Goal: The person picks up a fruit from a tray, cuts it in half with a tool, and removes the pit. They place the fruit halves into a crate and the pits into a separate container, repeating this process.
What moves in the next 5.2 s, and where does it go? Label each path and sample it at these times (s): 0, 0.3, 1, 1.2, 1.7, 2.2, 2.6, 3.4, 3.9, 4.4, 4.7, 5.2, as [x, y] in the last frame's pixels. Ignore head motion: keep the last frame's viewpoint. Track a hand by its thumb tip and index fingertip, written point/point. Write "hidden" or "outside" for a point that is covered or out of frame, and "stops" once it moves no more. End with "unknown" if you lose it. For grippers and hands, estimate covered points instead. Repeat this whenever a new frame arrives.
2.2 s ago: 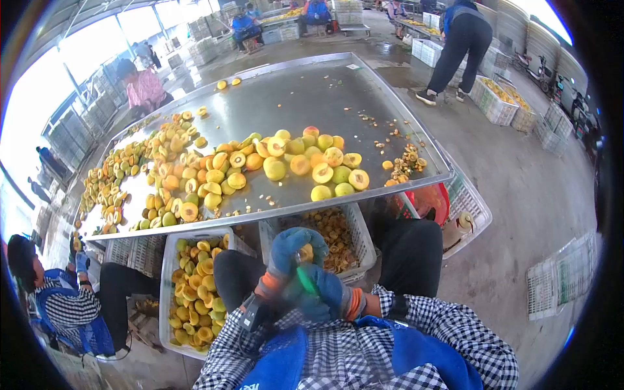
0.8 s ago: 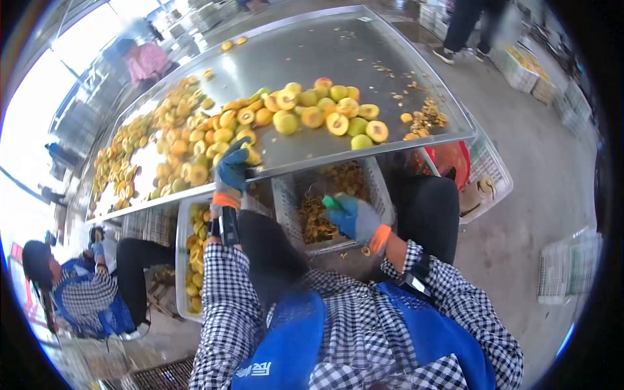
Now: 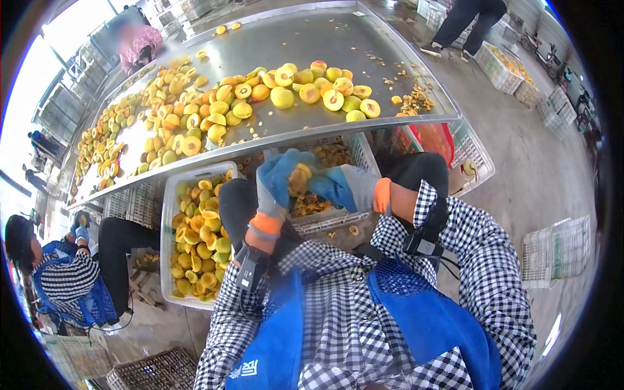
green-handled pitting tool: [318, 176] [324, 200] [331, 204] [327, 193] [325, 172] [328, 160] [319, 151] [316, 169] [318, 169] [313, 196] [330, 212] [344, 207]
yellow peach half: [299, 178] [313, 178] [328, 169] [324, 169] hidden hidden hidden hidden hidden hidden hidden hidden
yellow peach half: [278, 92] [278, 92] [278, 92] [278, 92] [278, 92] [274, 106] [299, 146] [302, 158] [302, 163] [305, 167] [313, 191] [325, 189]
left hand: [294, 155]/[308, 158] [317, 165]/[322, 162] [338, 157]/[341, 155] [336, 156]/[342, 160] [219, 154]/[211, 149] [287, 94]/[290, 95] [290, 123]/[311, 124] [292, 136]/[311, 132] [289, 141]/[308, 136] [307, 150]/[313, 143] [321, 164]/[332, 169] [343, 181]/[346, 178]
right hand: [315, 188]/[313, 189] [322, 208]/[313, 208] [330, 206]/[315, 214] [327, 177]/[313, 208] [319, 179]/[322, 178] [329, 170]/[329, 165] [321, 154]/[324, 155] [316, 173]/[311, 180] [321, 174]/[316, 176] [313, 201]/[306, 188] [332, 206]/[315, 227] [341, 202]/[328, 215]

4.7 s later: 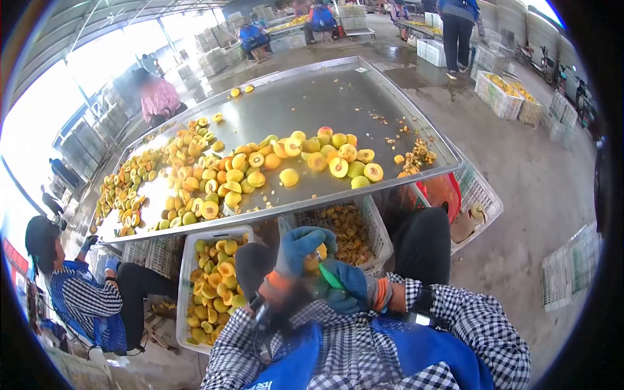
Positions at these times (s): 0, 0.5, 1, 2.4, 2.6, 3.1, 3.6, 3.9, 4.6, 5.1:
green-handled pitting tool: [330, 276] [344, 270] [334, 233] [322, 229] [323, 232] [324, 245] [335, 284] [330, 272] [341, 224] [341, 243]
yellow peach half: [315, 257] [327, 254] [320, 217] hidden hidden hidden hidden hidden hidden hidden
yellow peach half: [289, 177] [289, 177] [289, 177] [305, 230] [306, 235] [317, 235] [325, 268] [323, 251] [237, 221] hidden
left hand: [320, 235]/[331, 238] [342, 248]/[345, 245] [313, 201]/[326, 205] [295, 214]/[306, 213] [296, 212]/[316, 218] [322, 225]/[325, 225] [330, 253]/[334, 249] [328, 239]/[336, 236] [236, 218]/[233, 209] [310, 155]/[309, 140]
right hand: [332, 271]/[317, 289] [341, 266]/[329, 278] [337, 225]/[333, 247] [321, 236]/[326, 228] [322, 238]/[328, 229] [323, 244]/[317, 248] [328, 280]/[324, 289] [325, 259]/[316, 285] [340, 209]/[327, 228] [336, 232]/[333, 246]

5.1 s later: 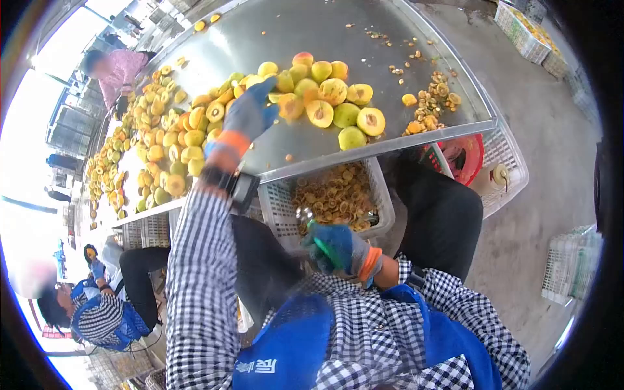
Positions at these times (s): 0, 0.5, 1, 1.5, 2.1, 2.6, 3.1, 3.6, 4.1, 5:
green-handled pitting tool: [320, 242] [312, 210] [290, 243] [299, 249] [311, 286] [304, 306] [311, 225] [307, 204] [291, 245] [314, 296]
orange peach half: [291, 107] [237, 153] [268, 225] [282, 238] [298, 258] [306, 275] hidden hidden hidden hidden
yellow peach half: hidden [268, 161] [268, 161] [268, 161] [268, 161] [268, 161] [268, 161] [265, 165] [265, 237] [299, 274]
left hand: [274, 106]/[271, 82] [238, 153]/[245, 140] [266, 225]/[257, 205] [274, 231]/[277, 222] [292, 239]/[309, 242] [303, 264]/[328, 264] [206, 208]/[196, 203] [267, 154]/[275, 147] [252, 216]/[274, 210] [311, 247]/[318, 259]
right hand: [312, 229]/[309, 244] [310, 219]/[313, 221] [284, 254]/[296, 241] [297, 257]/[299, 251] [305, 277]/[293, 275] [304, 296]/[291, 319] [303, 242]/[306, 238] [303, 219]/[309, 210] [282, 258]/[292, 245] [308, 285]/[293, 304]

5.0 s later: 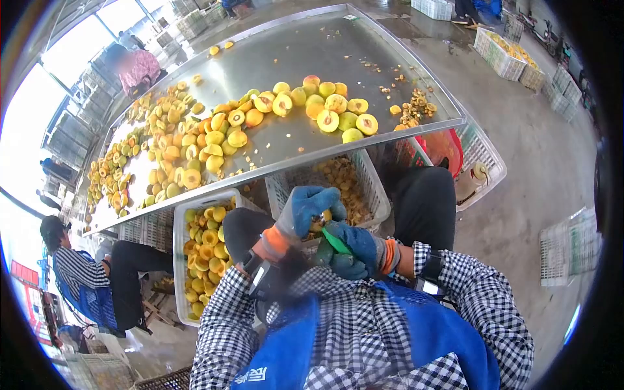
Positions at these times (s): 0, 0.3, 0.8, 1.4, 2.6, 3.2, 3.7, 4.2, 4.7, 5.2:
green-handled pitting tool: [334, 241] [320, 205] [334, 192] [322, 178] [333, 244] [317, 198] [319, 206] [327, 205] [305, 198] [311, 215]
yellow peach half: [321, 220] [286, 182] hidden hidden hidden hidden hidden hidden hidden hidden
yellow peach half: [328, 121] [328, 121] [319, 139] [305, 172] [319, 215] [300, 173] hidden hidden hidden hidden
yellow-green peach half: [353, 136] [353, 136] [353, 136] [353, 136] [353, 136] [353, 136] [353, 136] [284, 142] [288, 196] [296, 201]
left hand: [333, 190]/[336, 208] [268, 164]/[279, 164] [341, 124]/[337, 105] [296, 150]/[311, 151] [321, 191]/[332, 194] [297, 161]/[299, 155] [306, 141]/[300, 133] [286, 137]/[291, 128] [298, 186]/[298, 175] [302, 187]/[307, 184]
right hand: [329, 230]/[315, 252] [321, 192]/[308, 222] [331, 193]/[331, 207] [320, 186]/[326, 184] [328, 245]/[318, 243] [319, 185]/[311, 213] [320, 213]/[322, 218] [328, 215]/[328, 210] [304, 206]/[308, 201] [309, 223]/[305, 221]

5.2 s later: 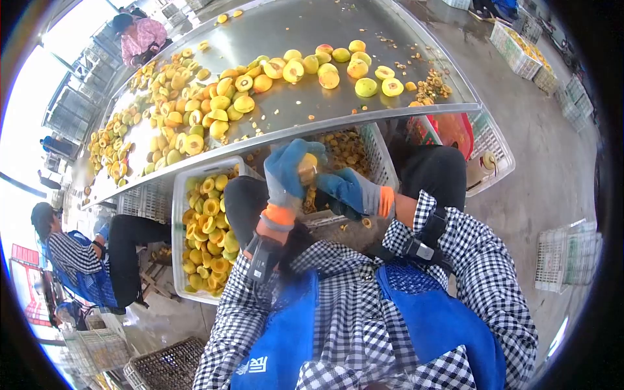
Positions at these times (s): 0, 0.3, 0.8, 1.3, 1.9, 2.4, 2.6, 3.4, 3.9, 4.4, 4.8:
green-handled pitting tool: [322, 185] [326, 193] [336, 221] [344, 223] [346, 212] [331, 214] [335, 210] [320, 195] [333, 176] [349, 161] [313, 154]
yellow-green peach half: [307, 168] [309, 157] [327, 185] [328, 188] [324, 181] [333, 181] [331, 174] [305, 165] hidden hidden hidden
yellow peach half: [244, 103] [244, 103] [244, 103] [244, 103] [244, 103] [244, 103] [244, 103] [244, 103] [245, 107] [250, 106] [292, 140]
left hand: [314, 153]/[320, 151] [307, 137]/[323, 137] [326, 158]/[335, 156] [339, 177]/[347, 178] [332, 156]/[346, 167] [339, 158]/[350, 165] [333, 152]/[346, 160] [300, 142]/[310, 145] [245, 111]/[238, 97] [240, 91]/[253, 87] [268, 122]/[293, 115]
right hand: [319, 193]/[314, 190] [313, 202]/[306, 187] [331, 223]/[320, 201] [329, 221]/[324, 216] [332, 205]/[320, 199] [324, 223]/[318, 205] [331, 198]/[319, 203] [323, 178]/[320, 213] [331, 189]/[330, 180] [348, 173]/[346, 164] [312, 167]/[316, 155]

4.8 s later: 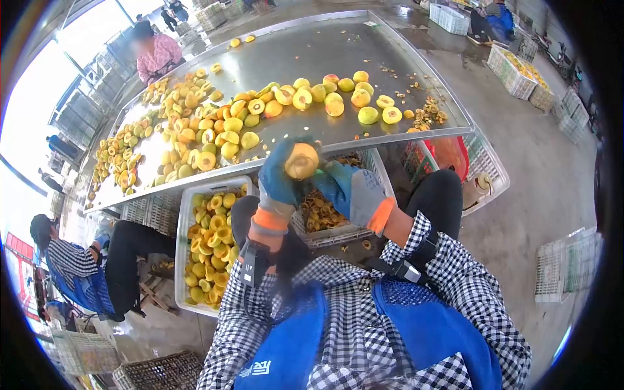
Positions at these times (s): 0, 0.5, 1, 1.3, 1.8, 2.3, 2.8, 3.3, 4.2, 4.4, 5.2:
green-handled pitting tool: [322, 171] [318, 193] [327, 200] [331, 217] [348, 226] [345, 205] [342, 190] [344, 204] [354, 210] [352, 214] [360, 194]
yellow peach half: [301, 161] [305, 176] [312, 188] [321, 186] [339, 197] [343, 187] [252, 182] hidden hidden hidden hidden
yellow peach half: [392, 115] [392, 115] [392, 115] [392, 115] [392, 115] [392, 115] [392, 115] [392, 115] [403, 106] [406, 124] [406, 124]
left hand: [285, 141]/[306, 137] [288, 168]/[307, 157] [307, 168]/[319, 168] [317, 168]/[326, 168] [344, 181]/[352, 186] [352, 182]/[356, 177] [249, 165]/[250, 165] [341, 112]/[340, 97] [391, 111]/[394, 105] [375, 114]/[374, 108] [380, 86]/[377, 72]
right hand: [321, 181]/[324, 172] [317, 194]/[317, 188] [321, 205]/[320, 207] [324, 205]/[316, 215] [343, 214]/[327, 231] [345, 186]/[332, 216] [337, 192]/[338, 200] [345, 216]/[341, 207] [359, 215]/[351, 209] [356, 215]/[347, 212] [364, 192]/[356, 205]

